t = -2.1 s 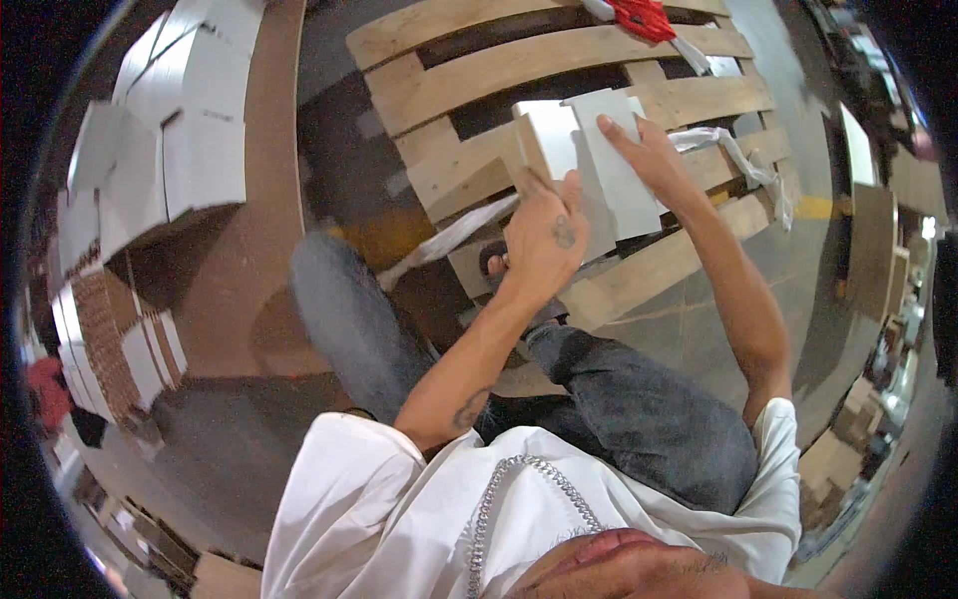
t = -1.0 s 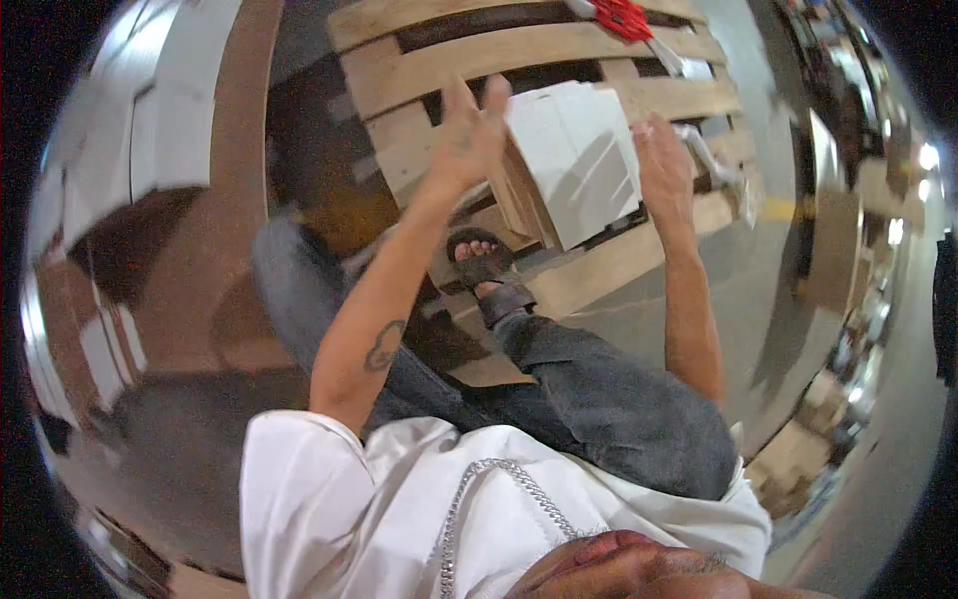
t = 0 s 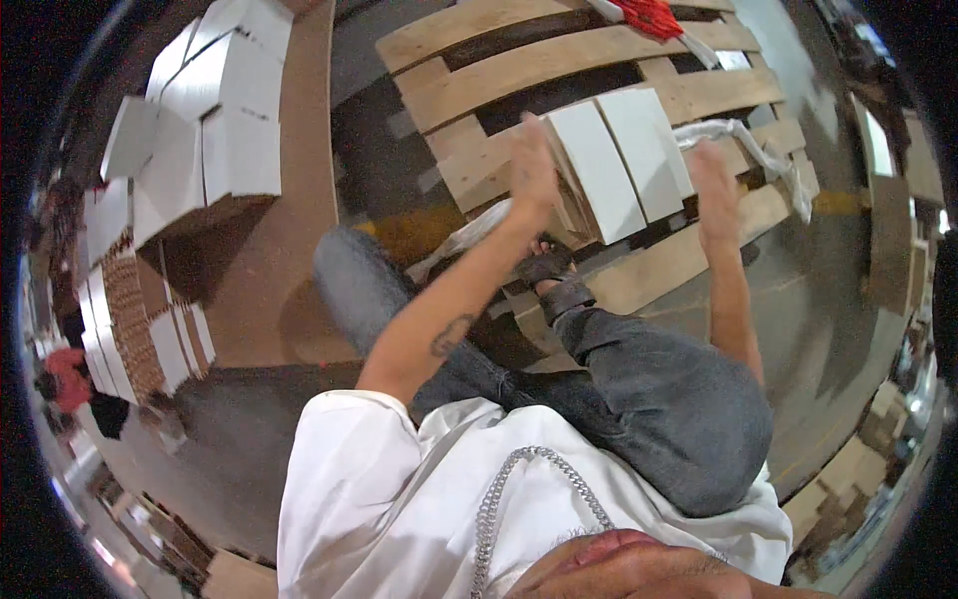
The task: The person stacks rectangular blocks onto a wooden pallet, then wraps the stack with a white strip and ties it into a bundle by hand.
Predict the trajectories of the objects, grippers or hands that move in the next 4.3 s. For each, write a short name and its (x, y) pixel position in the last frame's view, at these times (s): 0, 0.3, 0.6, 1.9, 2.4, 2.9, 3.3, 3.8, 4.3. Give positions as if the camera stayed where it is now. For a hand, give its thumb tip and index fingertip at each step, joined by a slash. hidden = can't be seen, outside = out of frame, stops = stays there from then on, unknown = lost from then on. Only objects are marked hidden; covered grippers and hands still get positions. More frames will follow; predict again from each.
bunch of white blocks with holes: hidden hidden hidden (228, 158) (235, 157) (240, 154) (227, 160) (602, 16) (727, 291)
left hand: (536, 113)/(525, 115) (538, 136)/(531, 135) (447, 175)/(457, 177) (205, 181)/(216, 194) (220, 174)/(232, 168) (225, 180)/(241, 178) (215, 190)/(230, 190) (548, 52)/(532, 41) (417, 138)/(421, 142)
right hand: (701, 159)/(697, 146) (650, 127)/(660, 112) (677, 128)/(664, 73) (673, 254)/(639, 142) (659, 256)/(624, 142) (683, 128)/(695, 10) (641, 146)/(642, 40) outside (725, 275)/(746, 269)

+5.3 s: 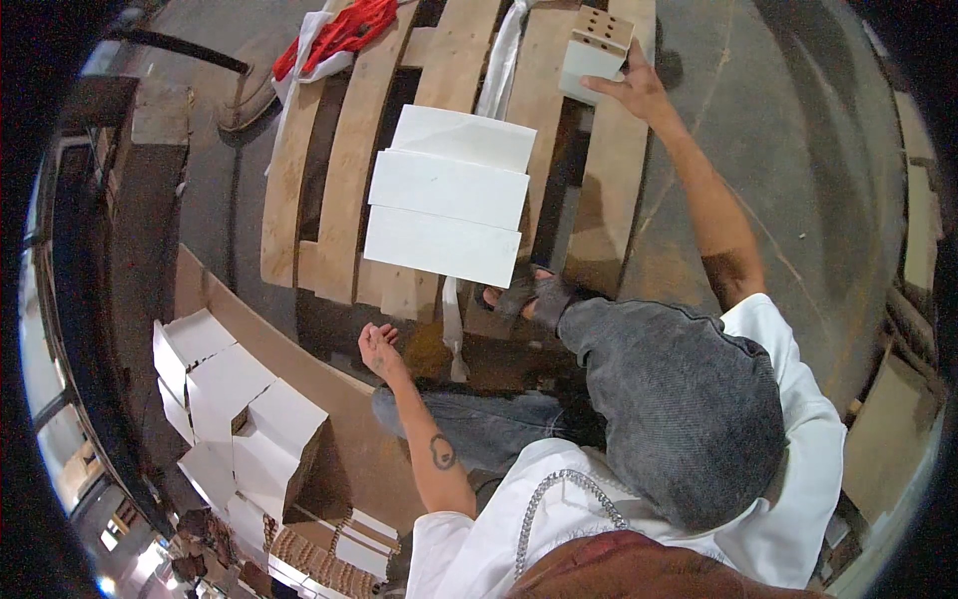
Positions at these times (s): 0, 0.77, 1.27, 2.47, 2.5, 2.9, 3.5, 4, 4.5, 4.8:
bunch of white blocks with holes: (594, 57) (557, 86) (571, 97) (620, 145) (620, 148) (596, 86) (591, 81) (555, 76) (504, 81) (479, 102)
left hand: (372, 327)/(371, 322) (378, 327)/(382, 320) (377, 322)/(382, 316) (365, 330)/(372, 319) (369, 328)/(376, 316) (368, 335)/(373, 324) (365, 346)/(370, 333) (368, 341)/(367, 328) (413, 267)/(413, 249) (416, 254)/(415, 244)
right hand: (584, 87)/(606, 43) (563, 108)/(573, 66) (565, 117)/(569, 76) (600, 139)/(639, 139) (605, 141)/(639, 145) (593, 105)/(618, 71) (582, 105)/(591, 65) (564, 102)/(570, 59) (506, 76)/(501, 68) (467, 102)/(466, 96)

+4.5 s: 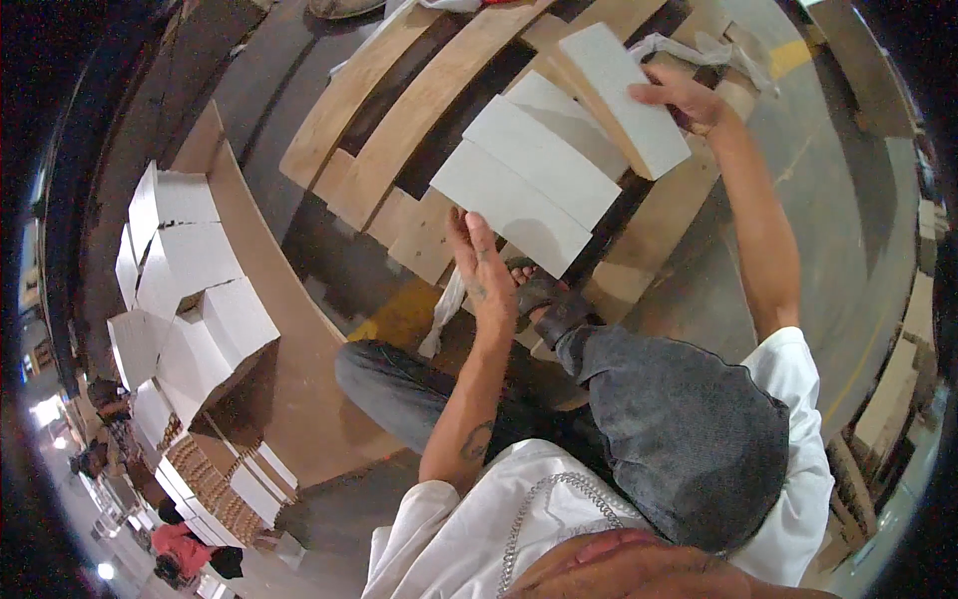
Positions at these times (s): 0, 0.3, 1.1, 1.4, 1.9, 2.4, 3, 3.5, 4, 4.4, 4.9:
white cloth strip: (681, 49) (681, 49) (681, 49) (681, 49) (681, 49) (493, 256) (475, 263) (409, 311) (420, 316) (642, 111) (583, 141)
stack of white rectangular blocks: (527, 172) (527, 172) (556, 163) (547, 164) stops
bunch of white blocks with holes: (620, 99) (589, 105) (595, 105) hidden hidden hidden hidden hidden hidden hidden hidden
flat white rectangular block: hidden hidden (483, 206) (417, 256) (283, 377) (311, 353) stops
left hand: (471, 216)/(466, 202) (483, 205)/(468, 199) (499, 209)/(446, 205) (460, 230)/(459, 207) (286, 366)/(293, 362) (464, 282)/(456, 280) (431, 274)/(432, 268) (362, 289)/(366, 242) (392, 262)/(416, 234) (583, 107)/(565, 95) (454, 79)/(427, 77)
right hand: (634, 96)/(623, 87) (590, 98)/(582, 94) (590, 124)/(598, 39) (522, 176)/(501, 77) (678, 122)/(666, 90) (668, 260)/(685, 226) (635, 295)/(647, 250) (642, 244)/(639, 228) (659, 232)/(653, 222) (691, 114)/(679, 103) (581, 99)/(565, 83)

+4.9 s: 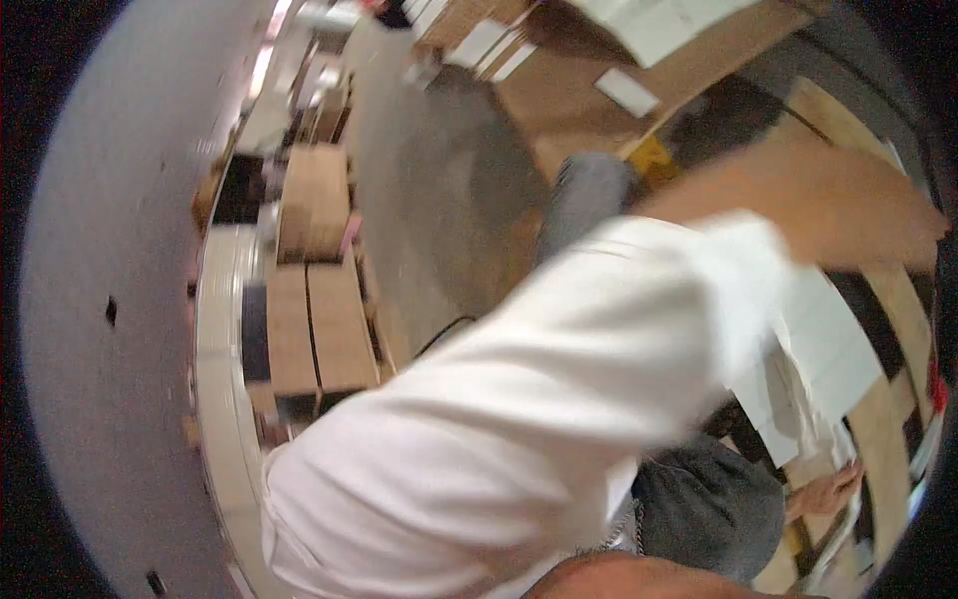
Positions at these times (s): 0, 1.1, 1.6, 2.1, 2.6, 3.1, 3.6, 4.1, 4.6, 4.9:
white cloth strip: (801, 404) (801, 404) (792, 416) (799, 428) (824, 416) (668, 304) (703, 462) (794, 293) (703, 233) (727, 244)
left hand: (871, 290)/(876, 258) (803, 324)/(856, 280) (776, 314)/(851, 267) (793, 270)/(873, 200) (740, 336)/(767, 331) (726, 271)/(732, 275) (733, 363)/(767, 348) (733, 410)/(761, 396) (744, 409)/(769, 410) (646, 238)/(666, 262)
right hand: (837, 414)/(854, 400) (829, 456)/(846, 438) (834, 465)/(848, 457) (836, 465)/(849, 459) (841, 534)/(850, 516) (847, 570)/(853, 554) unknown

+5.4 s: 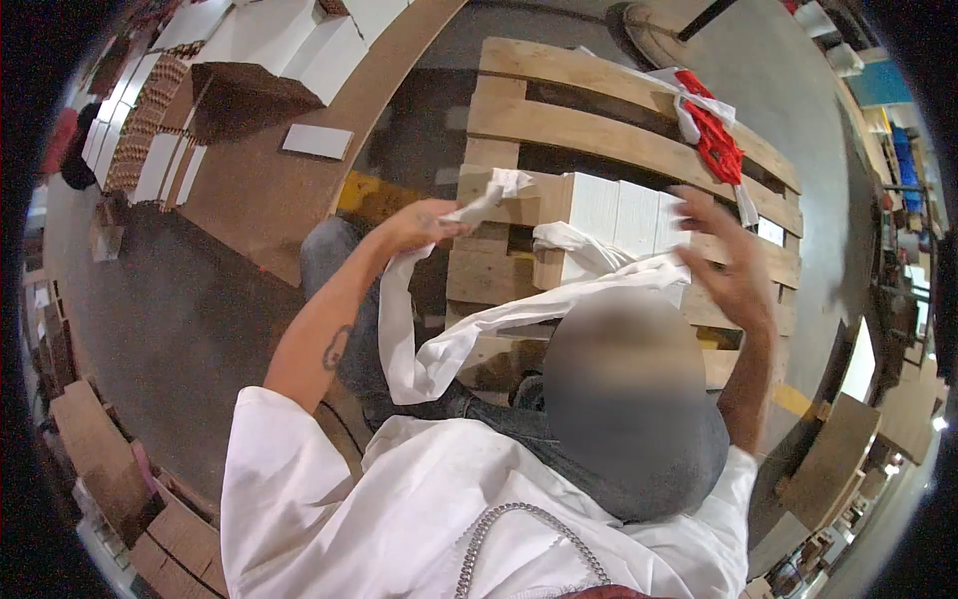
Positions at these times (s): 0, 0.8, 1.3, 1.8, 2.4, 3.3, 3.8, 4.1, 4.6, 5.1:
white cloth strip: (524, 311) (584, 305) (555, 301) (533, 309) (541, 312) (588, 294) (587, 253) (603, 251) (606, 267) (614, 260)
stack of white rectangular blocks: (617, 237) (617, 237) (609, 250) (591, 253) (588, 254) (632, 248) stops
left hand: (458, 234)/(467, 218) (515, 255)/(523, 245) (501, 268)/(500, 257) (492, 268)/(490, 254) (476, 281)/(473, 262) (507, 341)/(500, 297) (481, 202)/(495, 177) (524, 187)/(527, 167) (543, 267)/(544, 218) (526, 250)/(538, 214)
right hand: (684, 253)/(687, 204) (632, 250)/(635, 239) (609, 238)/(609, 227) (596, 246)/(593, 233) (600, 252)/(595, 238) (641, 275)/(637, 263) (679, 270)/(678, 261) (720, 286)/(719, 284) (759, 305)/(752, 305) (676, 294)/(684, 263)

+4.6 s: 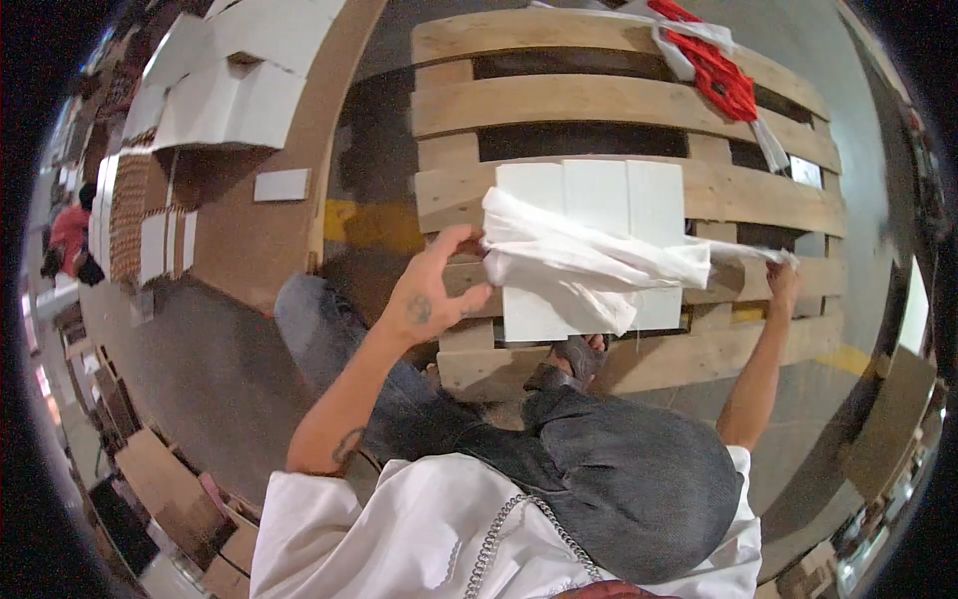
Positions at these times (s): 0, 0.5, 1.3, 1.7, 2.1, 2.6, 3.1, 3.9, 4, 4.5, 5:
white cloth strip: (591, 255) (578, 259) (550, 254) (532, 248) (535, 245) (545, 241) (553, 245) (550, 237) (514, 216) (596, 244) (565, 237)
left hand: (484, 290)/(478, 231) (461, 275)/(466, 230) (423, 261)/(423, 225) (345, 234)/(364, 237) (359, 246)/(369, 237) (344, 270)/(345, 263) (324, 251)/(326, 252) (466, 255)/(481, 259) (476, 261)/(490, 262) (407, 249)/(414, 227) (435, 239)/(451, 227)
right hand: (787, 260)/(780, 261) (673, 279)/(676, 240) (643, 258)/(640, 230) (620, 230)/(624, 221) (652, 248)/(655, 241) (701, 247)/(700, 242) (707, 250)/(712, 252) (649, 234)/(618, 218) (561, 241)/(545, 225) (784, 297)/(784, 278) (655, 250)/(665, 226)

